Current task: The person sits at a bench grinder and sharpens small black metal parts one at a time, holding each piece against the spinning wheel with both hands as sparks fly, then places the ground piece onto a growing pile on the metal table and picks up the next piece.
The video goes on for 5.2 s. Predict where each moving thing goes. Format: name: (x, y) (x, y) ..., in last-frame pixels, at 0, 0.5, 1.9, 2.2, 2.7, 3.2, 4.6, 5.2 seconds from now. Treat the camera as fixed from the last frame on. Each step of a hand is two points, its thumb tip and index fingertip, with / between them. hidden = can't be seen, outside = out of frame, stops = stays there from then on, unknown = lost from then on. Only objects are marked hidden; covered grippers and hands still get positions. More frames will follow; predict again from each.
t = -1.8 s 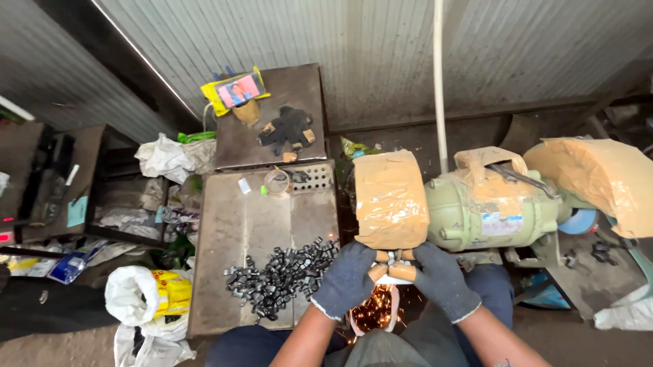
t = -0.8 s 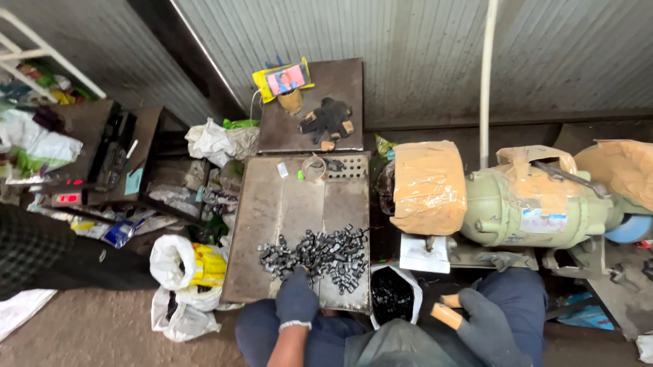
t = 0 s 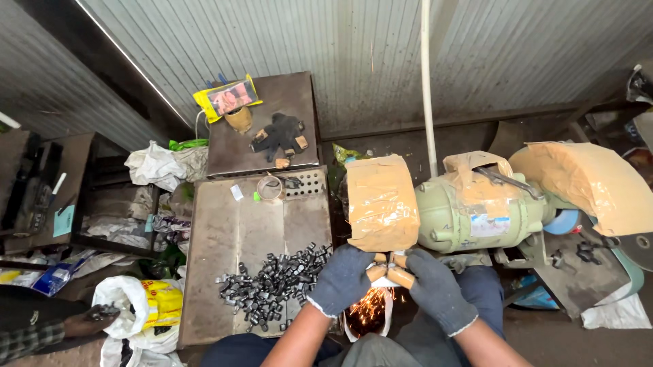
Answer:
small black metal part: (390, 261) (379, 262) (391, 259) (390, 263) (374, 268) hidden hidden hidden
small black metal part: hidden hidden hidden hidden hidden (306, 297) (388, 264) (377, 301)
left hand: (380, 271)/(379, 256) (361, 279)/(366, 264) (384, 267)/(380, 247) (378, 273)/(375, 259) (370, 280)/(364, 269) (311, 301)/(298, 286) (379, 274)/(376, 257) (369, 310)/(362, 296)
right hand: (393, 275)/(395, 259) (387, 273)/(395, 259) (394, 271)/(396, 258) (391, 275)/(389, 256) (387, 272)/(396, 261) (417, 326)/(427, 316) (389, 276)/(388, 256) (395, 293)/(403, 279)

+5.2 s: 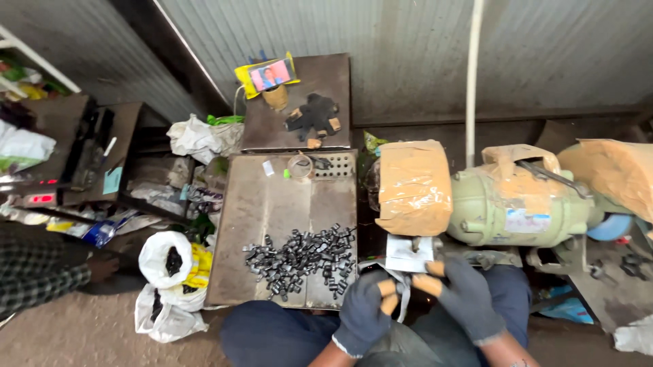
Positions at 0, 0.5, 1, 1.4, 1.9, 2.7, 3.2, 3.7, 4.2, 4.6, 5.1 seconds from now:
small black metal part: hidden (335, 283) (415, 254) (418, 253) (401, 253) hidden hidden hidden hidden hidden hidden
small black metal part: hidden hidden hidden hidden hidden (379, 293) (416, 276) (417, 288) (417, 256) (414, 253) (407, 250)
left hand: (392, 296)/(386, 281) (333, 290)/(332, 279) (406, 263)/(396, 241) (407, 262)/(408, 251) (393, 262)/(388, 250) (374, 305)/(374, 284) (418, 297)/(412, 259) (411, 288)/(415, 270) (410, 262)/(403, 240) (400, 261)/(399, 252) (398, 261)/(396, 250)
right hand: (420, 283)/(430, 270) (426, 316)/(433, 305) (428, 268)/(431, 255) (420, 266)/(420, 248) (413, 260)/(421, 249) (411, 326)/(405, 292) (423, 318)/(421, 272) (427, 292)/(422, 280) (428, 270)/(429, 253) (417, 265)/(419, 248) (412, 262)/(423, 250)

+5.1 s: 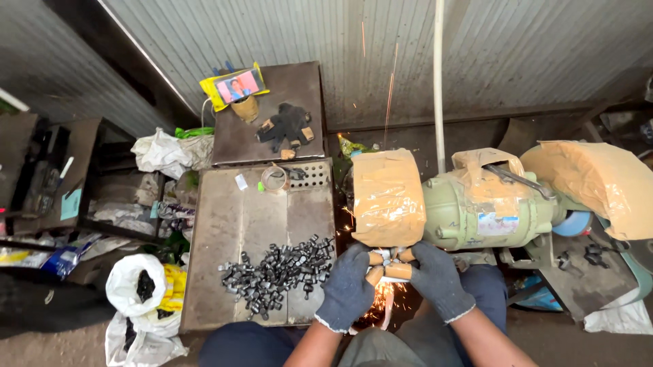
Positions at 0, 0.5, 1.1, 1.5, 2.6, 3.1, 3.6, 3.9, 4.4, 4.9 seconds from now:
small black metal part: (386, 258) (378, 302) hidden hidden hidden hidden hidden hidden hidden hidden
small black metal part: hidden hidden (370, 353) (394, 262) (385, 259) hidden hidden hidden hidden hidden
small black metal part: hidden hidden hidden hidden hidden hidden hidden (392, 295) (395, 257) (383, 260)
left hand: (378, 271)/(375, 260) (366, 311)/(362, 300) (366, 330)/(370, 305) (387, 269)/(378, 251) (377, 271)/(374, 259) (352, 302)/(351, 287) (306, 284)/(308, 271) (379, 314)/(383, 296) (386, 265)/(385, 251) (374, 270)/(370, 257)
right hand: (392, 270)/(402, 257) (407, 318)/(417, 305) (381, 351)/(367, 326) (410, 273)/(409, 259) (393, 271)/(398, 257) (411, 321)/(420, 307) (397, 328)/(396, 312) (386, 305)/(383, 286) (397, 270)/(399, 256) (390, 268)/(398, 256)

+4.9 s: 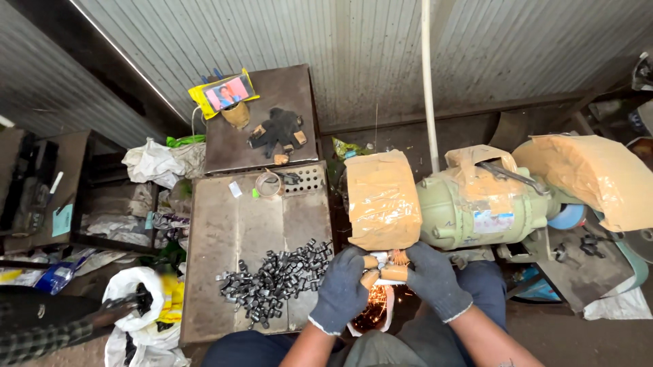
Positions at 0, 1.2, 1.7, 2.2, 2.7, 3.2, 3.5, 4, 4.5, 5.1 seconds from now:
small black metal part: hidden (381, 298) (394, 263) (392, 261) (383, 260) hidden hidden hidden hidden hidden
small black metal part: hidden hidden hidden hidden hidden hidden hidden (298, 298) (388, 277) (390, 268)
left hand: (373, 273)/(368, 260) (368, 326)/(378, 304) (385, 268)/(375, 247) (383, 269)/(383, 251) (372, 272)/(366, 261) (343, 306)/(346, 294) (325, 296)/(320, 276) (309, 298)/(304, 290) (380, 286)/(377, 269) (379, 280)/(367, 257)
right hand: (389, 270)/(397, 257) (381, 315)/(374, 294) (397, 279)/(403, 261) (394, 271)/(393, 256) (387, 271)/(393, 258) (419, 316)/(426, 302) (414, 321)/(420, 309) (375, 327)/(379, 305) (394, 297)/(395, 271) (403, 283)/(401, 264)

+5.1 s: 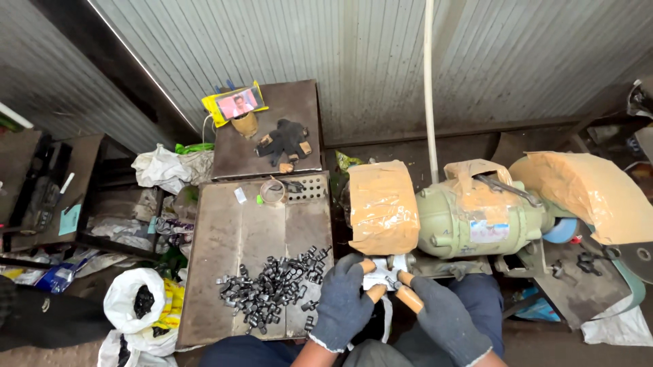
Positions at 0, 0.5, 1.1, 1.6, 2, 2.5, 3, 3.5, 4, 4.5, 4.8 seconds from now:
small black metal part: (392, 277) (393, 269) (387, 271) (389, 309) hidden hidden hidden hidden hidden hidden hidden
small black metal part: hidden hidden hidden hidden hidden (376, 315) (394, 270) (385, 271) (379, 303) hidden hidden
small black metal part: hidden hidden hidden hidden hidden hidden hidden hidden hidden (336, 298) (385, 281)
left hand: (381, 288)/(369, 266) (376, 274)/(380, 260) (373, 279)/(373, 268) (376, 325)/(373, 311) (332, 315)/(334, 296) (369, 325)/(366, 316) (384, 273)/(384, 260) (366, 280)/(367, 267) (369, 313)/(364, 299) (344, 306)/(334, 290) (376, 287)/(366, 264)
right hand: (404, 293)/(402, 275) (400, 281)/(401, 270) (394, 281)/(399, 267) (405, 309)/(414, 294) (414, 343)/(421, 331) (385, 325)/(380, 309) (396, 280)/(397, 264) (391, 281)/(394, 266) (394, 304)/(403, 291) (395, 346)/(398, 313) (396, 294)/(394, 276)

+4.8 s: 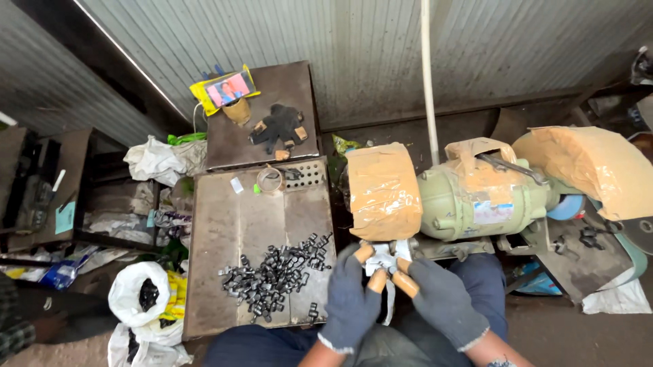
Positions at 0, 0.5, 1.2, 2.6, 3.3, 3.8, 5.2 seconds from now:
small black metal part: (389, 267) (393, 257) (375, 261) hidden hidden hidden hidden
small black metal part: hidden hidden hidden (379, 305) (392, 249) (383, 255) hidden
left hand: (381, 274)/(369, 251) (376, 267)/(380, 251) (369, 276)/(367, 262) (375, 315)/(370, 274) (383, 256)/(383, 242) (373, 264)/(368, 256) (329, 282)/(307, 251)
right hand: (400, 279)/(398, 261) (397, 267)/(395, 250) (386, 267)/(393, 251) (381, 338)/(374, 283) (396, 261)/(399, 247) (389, 266)/(398, 250) (436, 304)/(447, 285)

